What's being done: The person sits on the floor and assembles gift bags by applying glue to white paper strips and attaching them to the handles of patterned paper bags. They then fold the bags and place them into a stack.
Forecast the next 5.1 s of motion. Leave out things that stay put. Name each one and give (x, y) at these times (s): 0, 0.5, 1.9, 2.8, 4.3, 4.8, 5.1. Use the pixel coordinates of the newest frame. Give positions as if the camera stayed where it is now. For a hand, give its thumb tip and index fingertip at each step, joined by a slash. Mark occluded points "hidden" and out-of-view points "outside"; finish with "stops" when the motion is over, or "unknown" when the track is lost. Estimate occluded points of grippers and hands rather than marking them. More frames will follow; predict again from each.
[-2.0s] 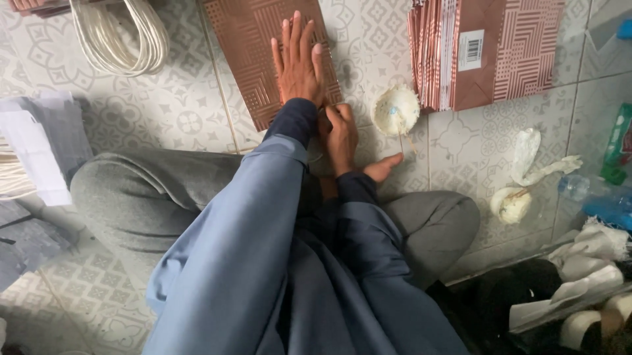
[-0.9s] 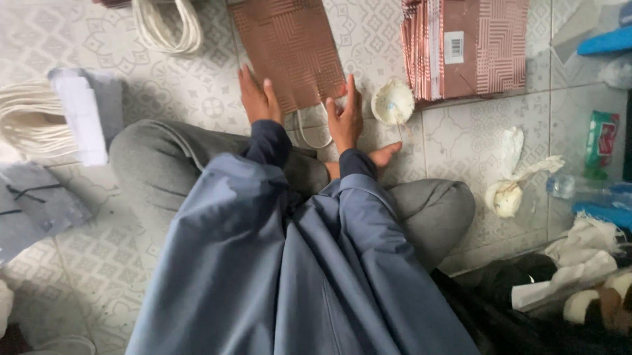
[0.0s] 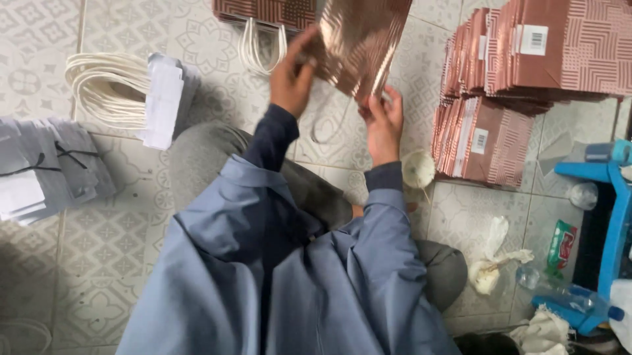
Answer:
copper patterned gift bag with white handles: (360, 41) (274, 4) outside stops
flat copper patterned bag with barcode: (499, 145) (499, 145) (496, 149) (445, 125) (340, 101) stops
left hand: (310, 62)/(312, 29) (236, 13)/outside (457, 154)/(463, 135) (380, 120)/(384, 96) (174, 129)/(138, 116) (167, 132)/(143, 117) (155, 118)/(130, 104)
right hand: (373, 98)/(384, 89) (307, 16)/(317, 2) (485, 165)/(498, 157) (463, 168)/(467, 155) (201, 114)/(191, 91) (176, 87)/(173, 72) (199, 79)/(205, 67)

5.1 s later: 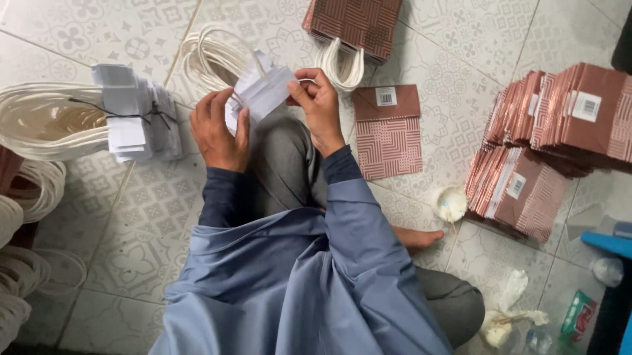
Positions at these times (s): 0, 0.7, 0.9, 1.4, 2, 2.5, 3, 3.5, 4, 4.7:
white cord handle with paper strip: (261, 89) (412, 161) (418, 181) (422, 188) (398, 180) (406, 185) (406, 183) (403, 177) stops
white cord handle with paper strip: hidden hidden hidden (413, 181) (424, 165) stops
thin glue brush: (451, 217) (451, 217) (451, 217) (451, 217) (451, 217) (451, 217) (451, 218) (459, 216) (467, 210) (460, 206)
left hand: (246, 107)/(232, 91) (384, 163)/(381, 147) (396, 183)/(396, 162) (398, 185)/(400, 182) (389, 177)/(388, 183) (396, 183)/(398, 184) (397, 179)/(395, 167) (428, 224)/(448, 187) (440, 217)/(451, 183) (450, 222)/(451, 185)
right hand: (290, 82)/(297, 74) (437, 175)/(442, 172) (435, 196)/(443, 195) (423, 196)/(431, 200) (454, 230)/(457, 222) (458, 236)/(459, 223) (450, 231)/(451, 223) (459, 226)/(462, 218) (471, 215)/(471, 207) (466, 215)/(465, 207)

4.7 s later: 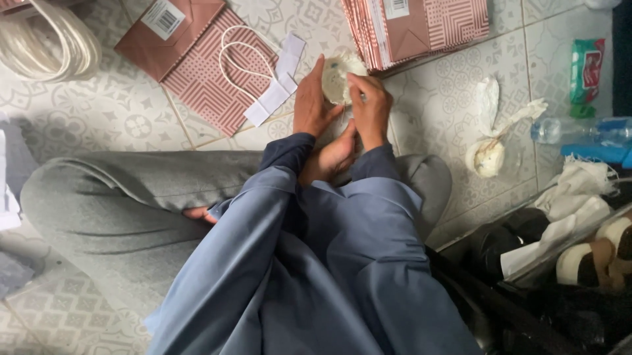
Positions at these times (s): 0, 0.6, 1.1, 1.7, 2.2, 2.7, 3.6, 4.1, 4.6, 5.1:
thin glue brush: (345, 77) (361, 79) (279, 99) (277, 98) (265, 112) (268, 109) (281, 107) (280, 110) (324, 84) (344, 73)
left hand: (349, 103)/(320, 60) (316, 125)/(311, 87) (264, 129)/(245, 106) (260, 124)/(245, 106) (262, 125)/(245, 106) (261, 126)/(245, 108) (264, 125)/(246, 108) (261, 124)/(245, 108) (262, 124)/(245, 107) (310, 117)/(300, 79)
right hand: (356, 85)/(347, 75) (381, 88)/(379, 79) (294, 104)/(287, 98) (298, 104)/(290, 96) (286, 118)/(279, 111) (290, 118)/(285, 113) (305, 113)/(302, 105) (304, 116)/(302, 115) (344, 97)/(348, 87) (351, 86)/(352, 85)

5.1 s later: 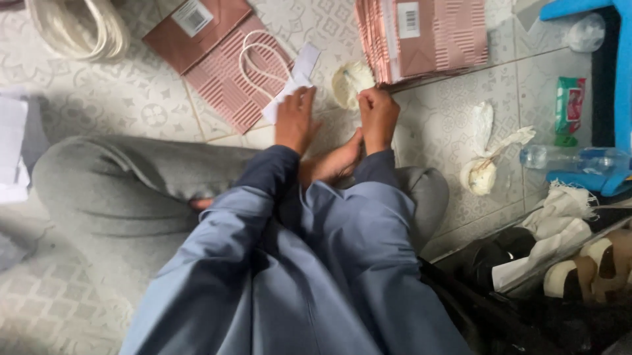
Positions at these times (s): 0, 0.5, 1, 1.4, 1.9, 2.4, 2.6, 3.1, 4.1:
thin glue brush: (355, 84) (359, 85) (358, 88) (285, 116) (292, 118) (296, 117) (283, 117) (280, 118) (305, 108)
left hand: (318, 124)/(313, 87) (346, 110)/(333, 69) (305, 123)/(301, 82) (268, 125)/(254, 106) (268, 122)/(257, 108) (266, 122)/(257, 109) (266, 121)/(257, 109) (266, 121)/(257, 109) (265, 108)/(262, 107)
right hand: (359, 97)/(360, 97) (368, 98)/(366, 94) (373, 110)/(374, 102) (303, 127)/(297, 121) (307, 125)/(303, 122) (313, 125)/(307, 121) (299, 127)/(293, 124) (299, 126)/(292, 122) (319, 117)/(314, 115)

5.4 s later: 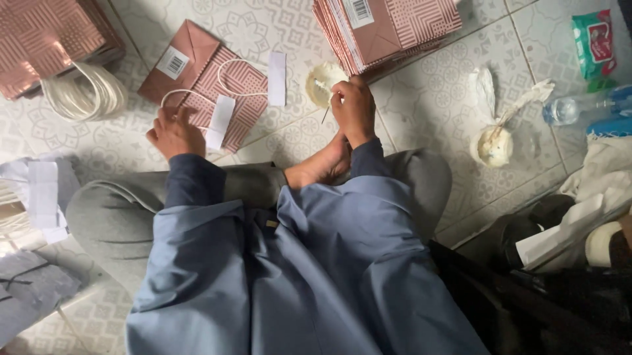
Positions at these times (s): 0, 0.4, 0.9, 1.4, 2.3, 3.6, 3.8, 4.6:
white cord handle with paper strip: (269, 79) (269, 79) (269, 79) (269, 79) (275, 106) (276, 108) stops
thin glue brush: (329, 102) (324, 94) (325, 98) (335, 78) (294, 100) (287, 92) (286, 94) (300, 107)
left hand: (189, 124)/(194, 115) (317, 116)/(291, 67) (319, 114)/(294, 63) (293, 107)/(287, 75) (264, 119)/(251, 92) (274, 127)/(262, 103) (276, 129)/(262, 104) (279, 130)/(265, 104)
right hand: (337, 93)/(335, 91) (330, 96)/(325, 95) (336, 96)/(326, 95) (352, 88)/(347, 83) (311, 109)/(306, 104) (300, 92)/(297, 95) (300, 103)/(298, 104) (310, 109)/(315, 115)

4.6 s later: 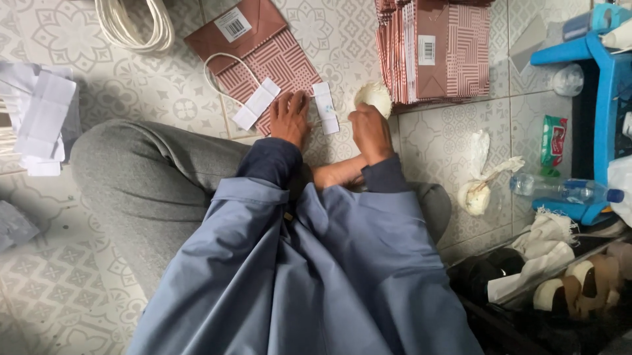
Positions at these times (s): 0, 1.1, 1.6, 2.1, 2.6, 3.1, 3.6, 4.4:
thin glue brush: (341, 113) (334, 111) (335, 116) (334, 106) (335, 126) (335, 125) (334, 122) (374, 122)
right hand: (351, 118)/(351, 125) (341, 122)/(340, 126) (349, 113)/(345, 115) (344, 117)/(342, 120) (348, 143)/(344, 139) (348, 142)/(344, 135) (343, 141)/(341, 139) (397, 125)/(399, 118)

